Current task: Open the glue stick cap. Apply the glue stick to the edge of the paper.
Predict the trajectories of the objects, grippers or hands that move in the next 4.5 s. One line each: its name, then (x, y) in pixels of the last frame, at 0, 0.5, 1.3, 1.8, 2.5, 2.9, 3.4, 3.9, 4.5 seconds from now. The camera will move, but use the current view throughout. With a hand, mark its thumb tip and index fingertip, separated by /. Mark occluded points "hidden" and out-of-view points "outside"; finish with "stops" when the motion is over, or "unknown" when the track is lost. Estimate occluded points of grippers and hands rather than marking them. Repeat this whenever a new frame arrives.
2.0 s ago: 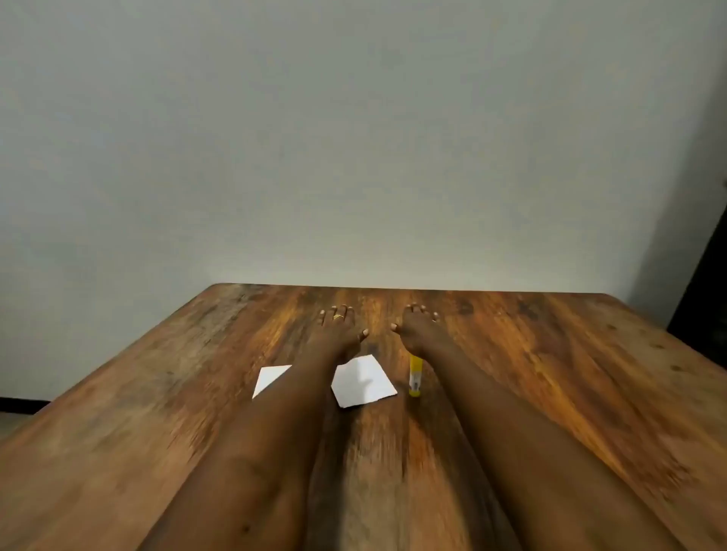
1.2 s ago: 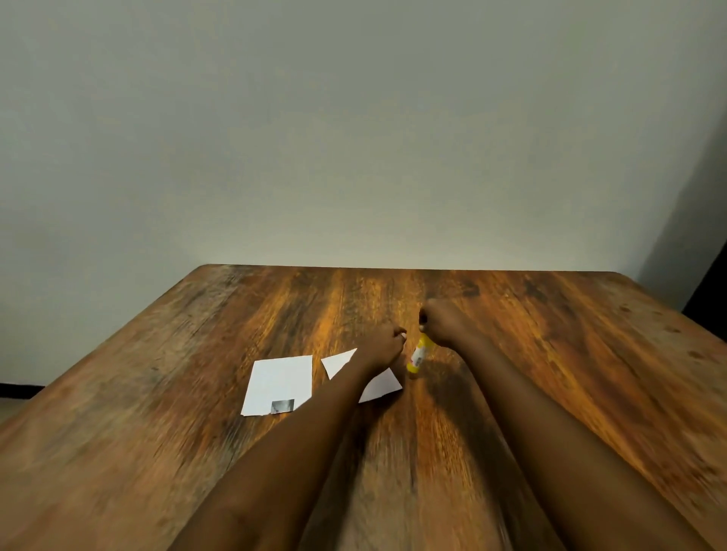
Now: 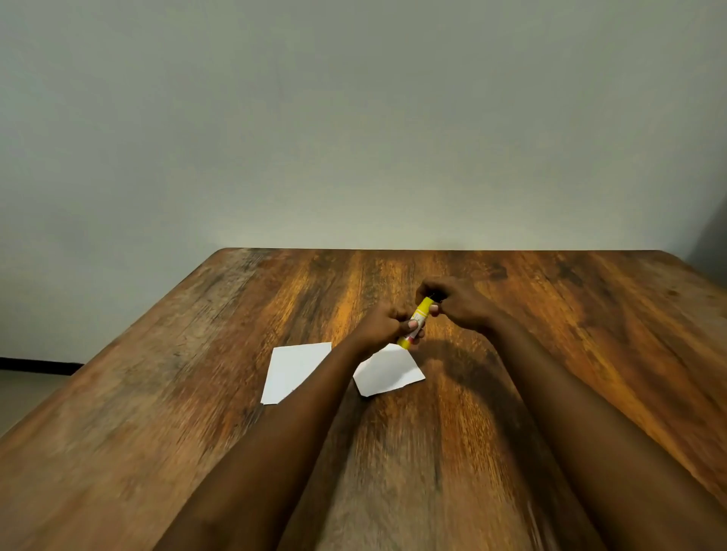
glue stick: (415, 327) (419, 334) (420, 343) (417, 349) (416, 326) (414, 321) (419, 307) (420, 303) (417, 297)
yellow glue stick cap: (426, 306) (432, 318) (436, 319) (436, 323) (467, 335) (473, 363) hidden hidden hidden
left hand: (409, 325)/(414, 329) (418, 331)/(425, 330) (415, 341)/(430, 351) (423, 351)/(440, 355) (414, 329)/(426, 317) (419, 321)/(417, 311) (425, 302)/(418, 299) (427, 300)/(418, 299) (416, 296)/(411, 287)
right hand: (432, 304)/(419, 304) (423, 303)/(433, 315) (439, 322)/(433, 320) (441, 326)/(437, 325) (462, 344)/(463, 330) (470, 374)/(466, 350) (421, 330)/(430, 321) (432, 316)/(428, 319) (422, 320)/(420, 315)

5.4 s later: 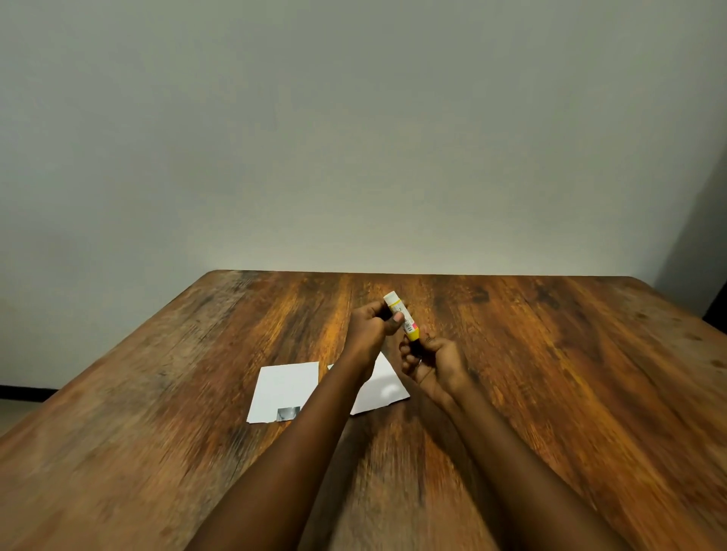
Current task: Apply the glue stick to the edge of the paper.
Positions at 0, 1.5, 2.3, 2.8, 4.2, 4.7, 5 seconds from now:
left hand: (395, 318)/(400, 308) (390, 311)/(392, 301) (394, 306)/(397, 297) (395, 301)/(401, 295) (401, 303)/(399, 294) (395, 301)/(392, 293) (393, 301)/(393, 300)
right hand: (416, 333)/(400, 334) (397, 324)/(395, 320) (410, 312)/(390, 321) (411, 311)/(398, 335) (417, 314)/(394, 331) (410, 322)/(395, 324) (408, 306)/(394, 311)

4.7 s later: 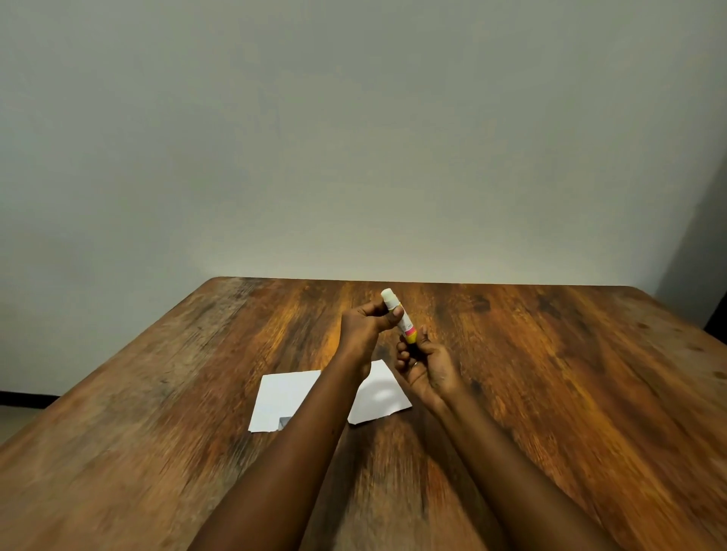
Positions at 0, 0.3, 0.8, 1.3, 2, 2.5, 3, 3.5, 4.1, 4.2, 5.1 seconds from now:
glue stick: (400, 317) (397, 315) (386, 336) (374, 347) (352, 353) (349, 353) (351, 353) (348, 352) (346, 353) (346, 353) (377, 346)
white paper with small gray picture: (285, 399) (285, 399) (285, 399) (285, 399) (285, 399) (271, 407) (275, 418) stops
left hand: (398, 310)/(394, 303) (396, 310)/(396, 309) (344, 377)/(340, 372) (343, 384)/(339, 376) (342, 388)/(335, 379) (341, 388)/(337, 385) (336, 389)/(327, 394) (338, 398)/(333, 393) (339, 395)/(334, 392) (338, 395)/(334, 391) (339, 395)/(336, 387)
right hand: (413, 331)/(397, 333) (410, 315)/(396, 321) (392, 331)/(393, 334) (373, 342)/(373, 347) (343, 350)/(346, 360) (340, 350)/(344, 359) (342, 350)/(347, 359) (340, 350)/(344, 358) (338, 354)/(342, 362) (337, 354)/(343, 362) (369, 344)/(374, 350)

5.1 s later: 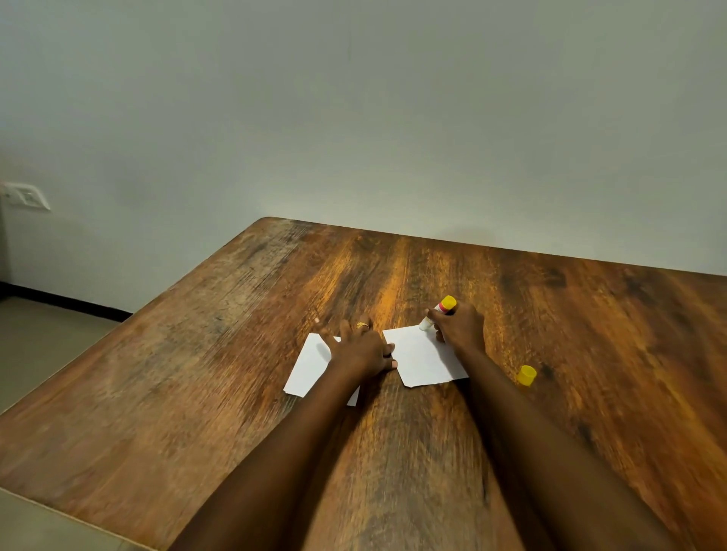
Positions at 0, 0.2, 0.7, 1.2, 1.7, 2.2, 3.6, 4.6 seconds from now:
glue stick: (438, 312) (442, 312) (451, 313) (458, 315) (451, 313) (441, 313) (444, 317) (476, 348)
left hand: (394, 359)/(390, 349) (395, 359)/(391, 349) (396, 358)/(391, 347) (395, 360)/(384, 344) (420, 345)/(420, 329) (419, 350)/(421, 340) (417, 350)/(418, 337) (415, 348)/(414, 332)
right hand: (430, 309)/(435, 315) (436, 309)/(441, 312) (444, 311)/(450, 310) (449, 313)/(454, 314) (445, 310)/(448, 314) (435, 312)/(439, 316) (437, 319)/(441, 324) (466, 349)/(474, 351)

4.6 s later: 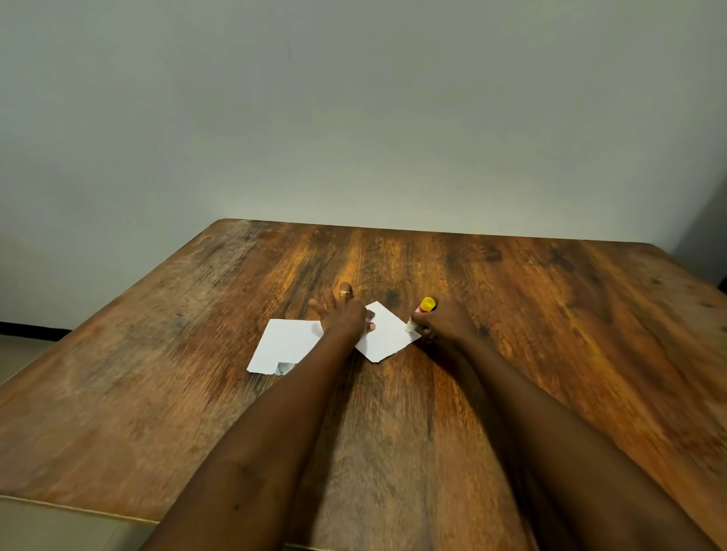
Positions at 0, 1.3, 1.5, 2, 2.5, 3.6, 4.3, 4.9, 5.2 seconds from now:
glue stick: (420, 315) (421, 301) (418, 300) (410, 301) (408, 301) (415, 319) (420, 330) (433, 311) (424, 312)
plain white paper square: (379, 332) (381, 336) (382, 337) (385, 336) (385, 336) (385, 336) (385, 336) (386, 351) (387, 352)
left hand: (369, 321)/(368, 309) (381, 321)/(384, 314) (389, 329)/(384, 317) (389, 330)/(384, 319) (389, 329)/(383, 318) (387, 330)/(380, 317) (387, 331)/(379, 316) (376, 330)/(371, 308) (389, 330)/(389, 322)
right hand: (412, 316)/(419, 317) (416, 304)/(418, 310) (414, 300)/(415, 308) (407, 300)/(411, 309) (404, 302)/(406, 307) (410, 322)/(415, 329) (412, 333)/(421, 336) (426, 311)/(433, 315) (418, 311)/(422, 321)

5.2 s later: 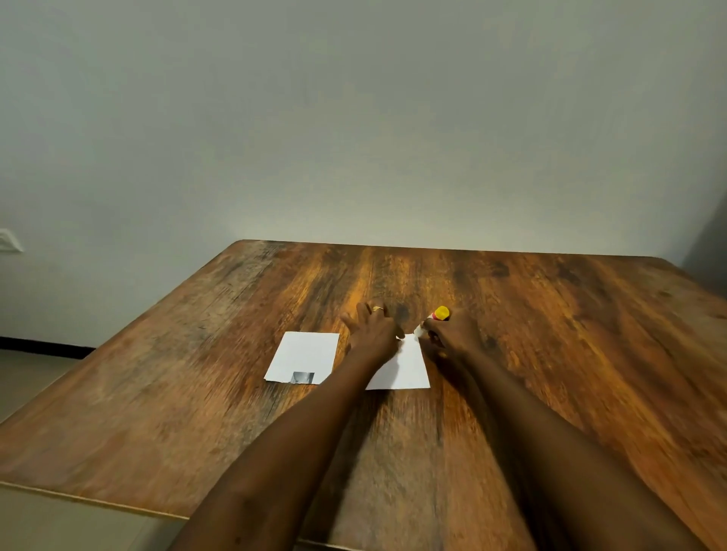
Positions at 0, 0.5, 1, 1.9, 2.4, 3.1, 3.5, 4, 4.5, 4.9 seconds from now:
glue stick: (432, 323) (426, 320) (423, 320) (428, 335) (434, 350) (443, 347) (461, 326) (480, 327) (487, 342) (489, 343)
left hand: (398, 340)/(398, 333) (402, 349)/(399, 338) (402, 351)/(400, 338) (403, 349)/(397, 333) (402, 350)/(399, 336) (398, 349)/(395, 336) (401, 347)/(385, 325) (379, 347)/(379, 321) (383, 336)/(381, 319) (350, 334)/(345, 327)
right hand: (426, 322)/(430, 331) (422, 318)/(428, 327) (417, 321)/(425, 328) (421, 337)/(430, 343) (428, 350)/(440, 357) (434, 346)/(441, 356) (451, 338)/(448, 322) (474, 334)/(492, 320) (479, 350)/(491, 332) (481, 342)/(510, 326)

